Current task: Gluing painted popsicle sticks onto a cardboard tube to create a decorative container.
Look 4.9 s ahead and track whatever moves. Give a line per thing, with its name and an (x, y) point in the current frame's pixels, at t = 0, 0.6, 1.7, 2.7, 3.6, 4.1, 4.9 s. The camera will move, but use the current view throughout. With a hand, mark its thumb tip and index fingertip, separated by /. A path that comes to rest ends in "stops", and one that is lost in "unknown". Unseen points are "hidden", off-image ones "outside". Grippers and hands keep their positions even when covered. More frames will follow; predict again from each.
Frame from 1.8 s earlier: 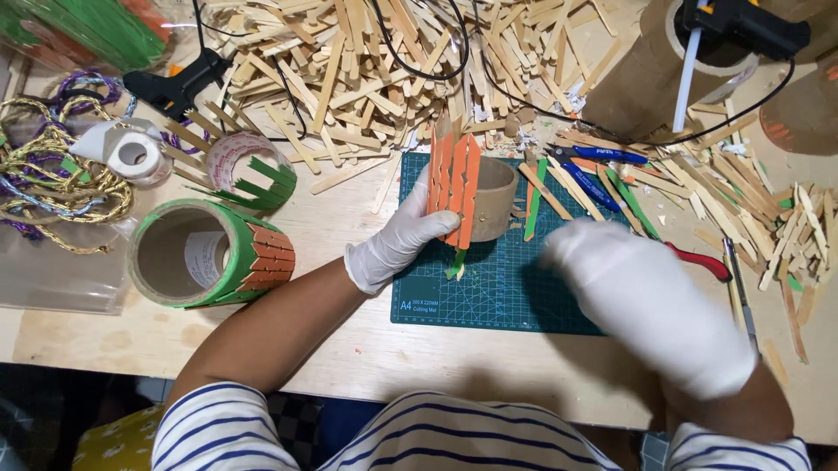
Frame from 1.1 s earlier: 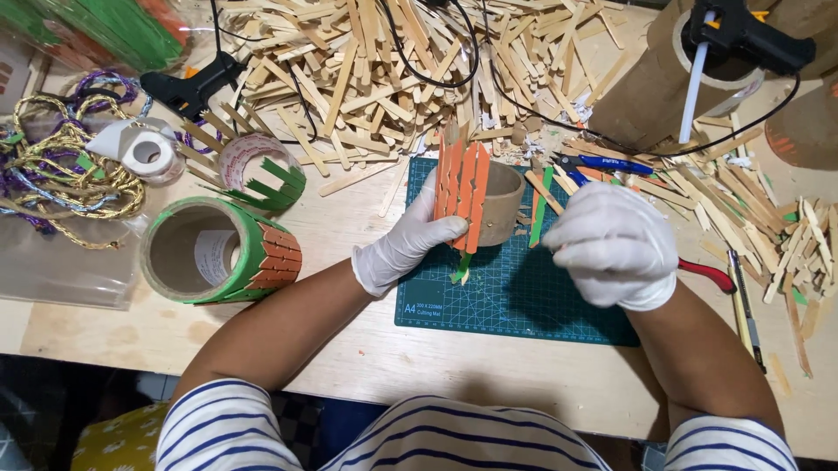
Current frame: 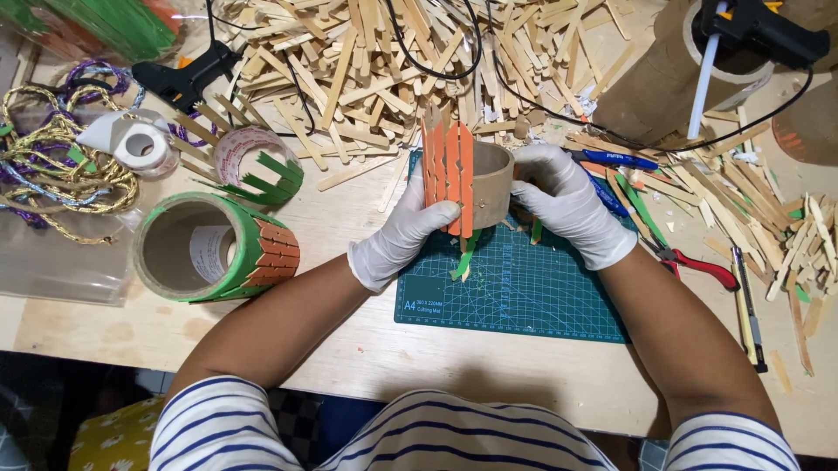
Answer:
cardboard tube with orange sticks: (466, 182) (468, 180) (479, 192) stops
notched orange popsicle stick: hidden hidden (532, 198) (550, 185) (541, 187) (541, 187) (527, 201)
left hand: (464, 205)/(448, 140) (464, 200)/(450, 139) (476, 213)/(466, 154) (482, 219)/(469, 155) stops
right hand: (503, 180)/(508, 149) (496, 180)/(502, 140) (531, 196)/(559, 142) (550, 179)/(570, 121) (540, 180)/(562, 128) (540, 181)/(569, 131) (523, 199)/(551, 149)

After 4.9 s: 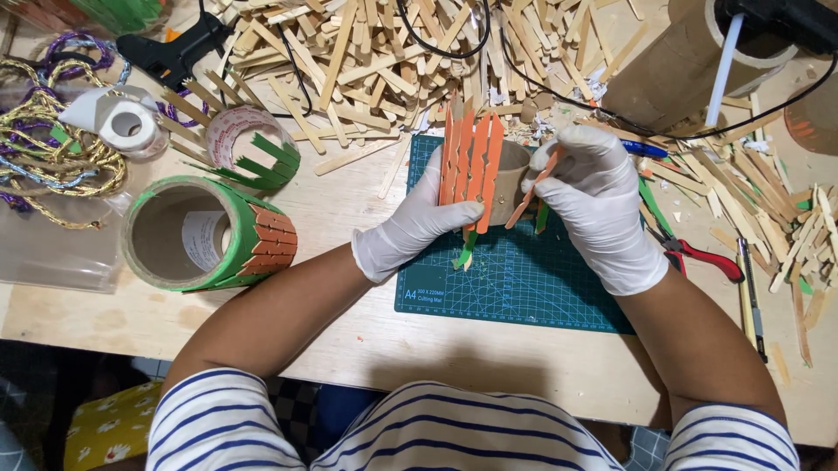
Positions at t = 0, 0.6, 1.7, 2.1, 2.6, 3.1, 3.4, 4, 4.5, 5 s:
notched orange popsicle stick: (534, 187) (518, 193) (514, 193) (516, 202) (539, 215) (532, 211) (533, 208) (514, 194) stops
right hand: (531, 186)/(561, 132) (512, 193)/(526, 142) (510, 186)/(524, 137) (506, 197)/(524, 165) (535, 212)/(544, 168) (533, 204)/(558, 180) (535, 195)/(559, 171) (505, 180)/(520, 137) (506, 190)/(519, 143) (511, 191)/(519, 144)

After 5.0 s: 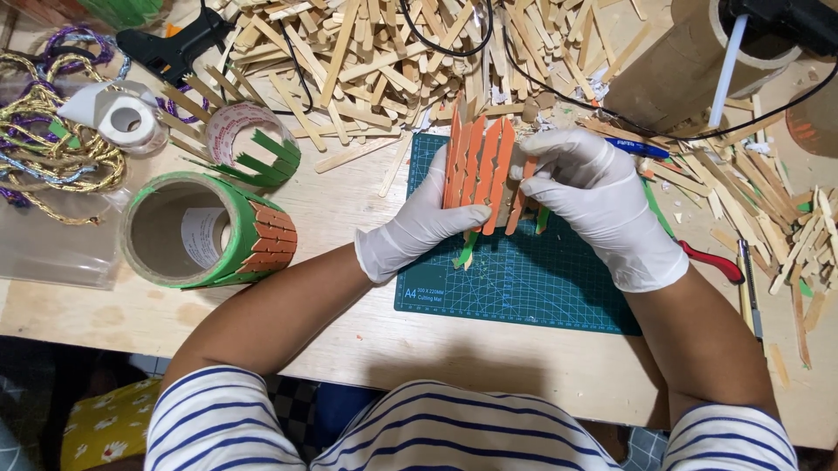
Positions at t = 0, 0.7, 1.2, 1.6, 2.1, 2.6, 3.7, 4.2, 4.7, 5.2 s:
notched orange popsicle stick: (521, 195) (526, 195) (548, 202) (527, 208) (530, 207) (534, 205) (564, 194) (553, 179) hidden hidden
right hand: (514, 189)/(523, 142) (523, 174)/(536, 135) (548, 189)/(561, 149) (537, 193)/(555, 170) (537, 194)/(554, 168) (541, 190)/(560, 166) (570, 176)/(582, 138) (558, 151)/(551, 113) (629, 226)/(591, 199) (629, 192)/(589, 160)

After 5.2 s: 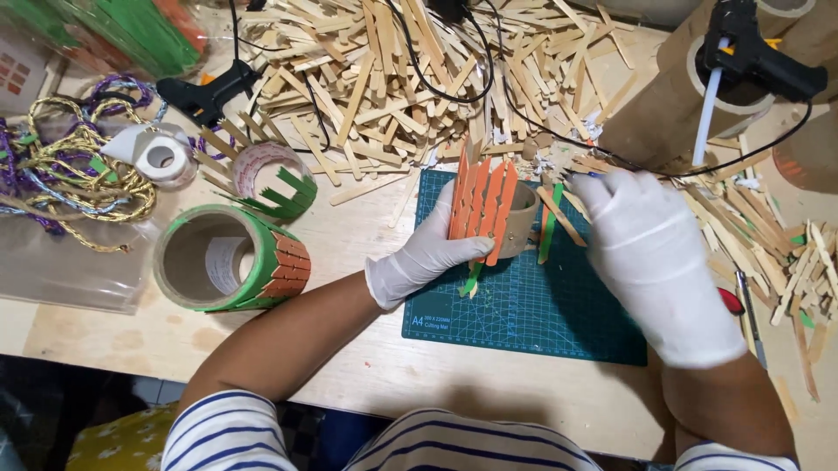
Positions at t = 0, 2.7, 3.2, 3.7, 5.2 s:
notched orange popsicle stick: hidden hidden hidden (549, 243) (515, 224)
left hand: (492, 240)/(481, 176) (505, 253)/(490, 180) (491, 247)/(481, 175) (493, 244)/(479, 174) (493, 240)/(486, 174)

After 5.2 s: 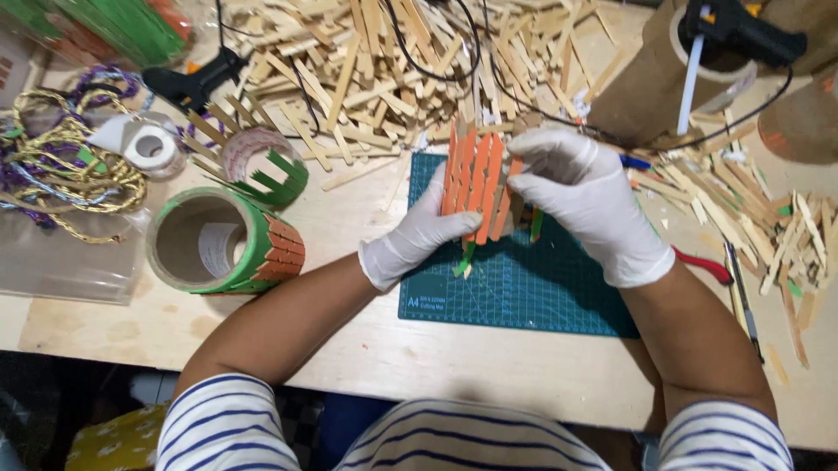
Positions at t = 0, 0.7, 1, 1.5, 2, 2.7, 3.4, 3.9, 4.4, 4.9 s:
right hand: (500, 186)/(509, 144) (492, 185)/(503, 143) (502, 210)/(523, 138) (487, 255)/(520, 185) (481, 254)/(502, 190) stops

